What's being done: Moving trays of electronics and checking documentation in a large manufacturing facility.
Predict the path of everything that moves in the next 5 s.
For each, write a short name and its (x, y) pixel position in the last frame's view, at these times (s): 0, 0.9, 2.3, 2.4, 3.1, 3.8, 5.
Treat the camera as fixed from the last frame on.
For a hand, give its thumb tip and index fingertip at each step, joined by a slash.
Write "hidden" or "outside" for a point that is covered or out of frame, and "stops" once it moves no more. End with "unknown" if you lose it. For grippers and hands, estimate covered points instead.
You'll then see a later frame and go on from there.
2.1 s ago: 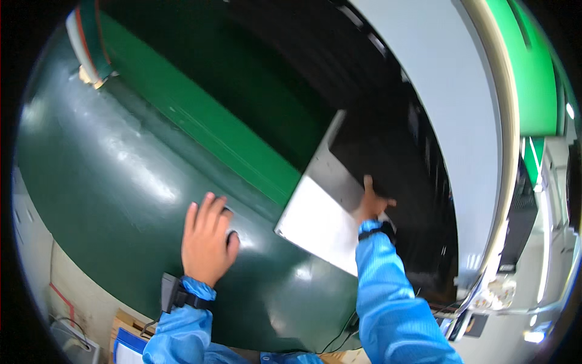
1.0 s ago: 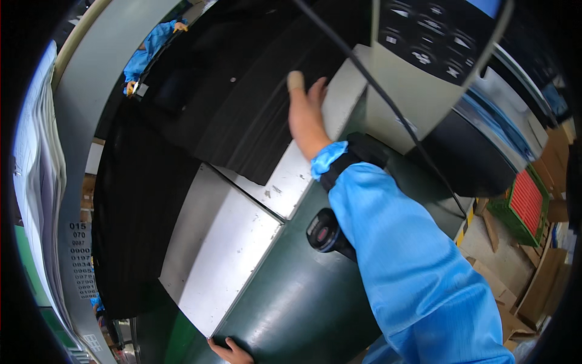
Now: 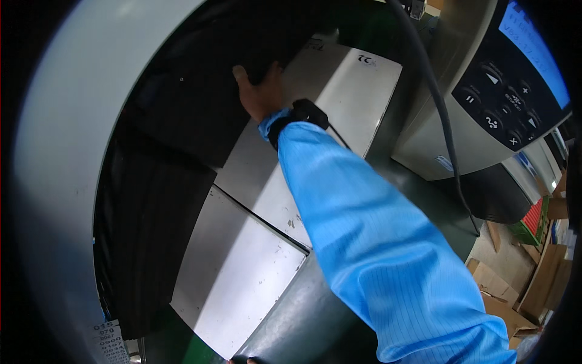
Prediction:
stack of black foam trays: (209, 82) (237, 86) stops
left hand: (249, 359)/(230, 360) (248, 359)/(229, 359) outside outside outside outside unknown
right hand: (239, 71)/(278, 64) (335, 288)/(327, 257) outside/(311, 359) outside outside outside outside

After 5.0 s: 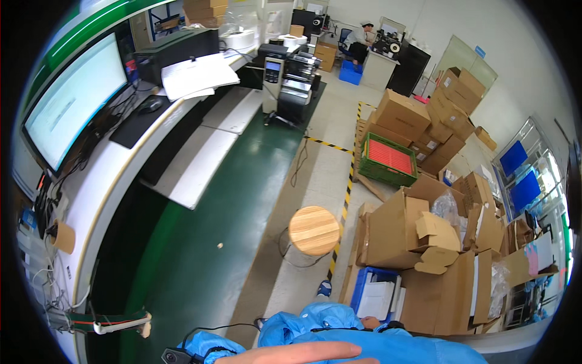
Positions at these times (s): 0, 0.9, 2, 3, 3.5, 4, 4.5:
binder-clipped stack of forms: (198, 75) (198, 75) (198, 75) (194, 68) (200, 62) (198, 60) (199, 57)
loose white paper sheets: (193, 94) (193, 94) (193, 94) (197, 78) (204, 70) (204, 59) (204, 62)
left hand: outside (277, 224)/(276, 222) (259, 231)/(250, 223) (200, 97)/(201, 100) (192, 93)/(196, 101) (200, 85)/(187, 78) (200, 85)/(183, 84)
right hand: (356, 322)/(358, 324) (360, 269)/(360, 271) (336, 220)/(336, 221) (222, 54)/(220, 55) (230, 48)/(229, 48) (233, 48)/(233, 45) (236, 45)/(236, 42)

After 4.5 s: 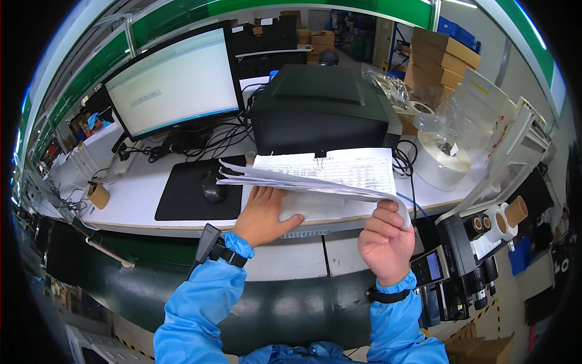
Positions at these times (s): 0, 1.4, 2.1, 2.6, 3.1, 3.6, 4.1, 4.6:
binder-clipped stack of forms: (320, 175) (321, 178) (322, 181) (317, 192) (320, 194) (320, 194) (320, 194) hidden
left hand: (298, 216)/(285, 185) (276, 228)/(270, 189) (310, 211)/(292, 178) (251, 328)/(249, 324) outside outside outside (482, 357)/(483, 355)
right hand: (398, 209)/(399, 207) (395, 211)/(398, 211) (393, 216)/(392, 217) (380, 224)/(371, 231) (339, 302)/(338, 307) outside outside (484, 356)/(482, 352)

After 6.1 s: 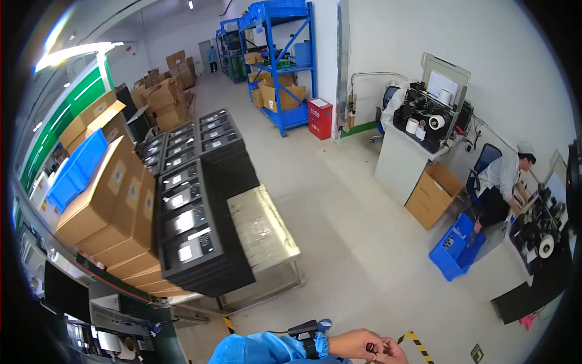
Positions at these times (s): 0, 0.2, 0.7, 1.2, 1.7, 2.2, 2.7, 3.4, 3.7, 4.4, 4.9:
left hand: (375, 357)/(379, 353) (419, 332)/(418, 332) (485, 333)/(484, 333) (512, 334)/(511, 333) unknown
right hand: (378, 354)/(376, 342) (412, 333)/(408, 323) (482, 333)/(478, 327) (511, 332)/(508, 328) unknown

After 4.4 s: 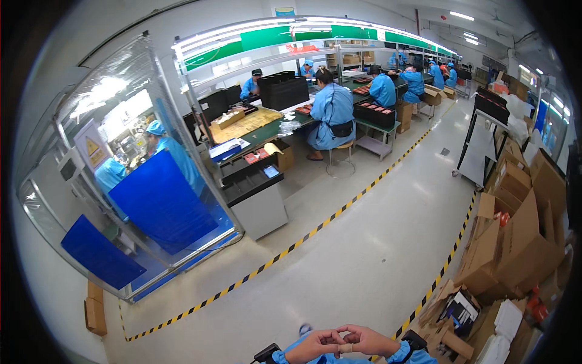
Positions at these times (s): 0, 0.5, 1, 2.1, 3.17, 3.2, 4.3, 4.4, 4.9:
left hand: (342, 346)/(343, 345) (394, 205)/(400, 203) (417, 148)/(417, 146) (435, 108)/(435, 108) (448, 94)/(449, 95) (449, 94)/(449, 95) (461, 90)/(460, 91) (461, 90)/(461, 91) (466, 87)/(466, 88)
right hand: (341, 348)/(334, 334) (392, 214)/(389, 214) (416, 147)/(412, 149) (434, 103)/(433, 103) (448, 93)/(448, 93) (449, 92)/(449, 93) (461, 88)/(461, 89) (462, 88)/(462, 89) (466, 85)/(466, 86)

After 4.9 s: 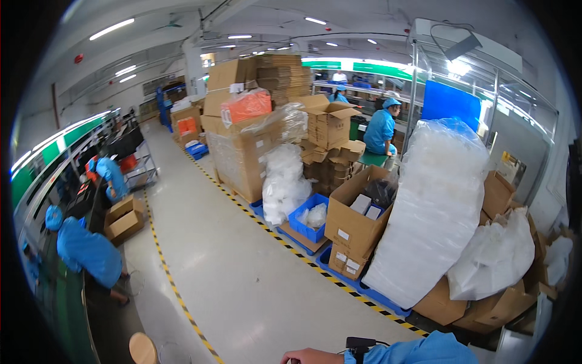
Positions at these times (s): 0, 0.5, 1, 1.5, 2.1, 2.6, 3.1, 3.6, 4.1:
left hand: outside (226, 269)/(221, 268) (182, 204)/(180, 205) (179, 165)/(179, 166) (171, 146)/(172, 147) (179, 133)/(180, 133) (190, 123)/(191, 123) (210, 113)/(211, 114) (226, 107)/(226, 108)
right hand: outside (218, 256)/(218, 256) (177, 199)/(178, 199) (176, 163)/(176, 164) (171, 145)/(170, 147) (179, 130)/(178, 131) (190, 122)/(190, 122) (210, 112)/(212, 113) (226, 106)/(227, 107)

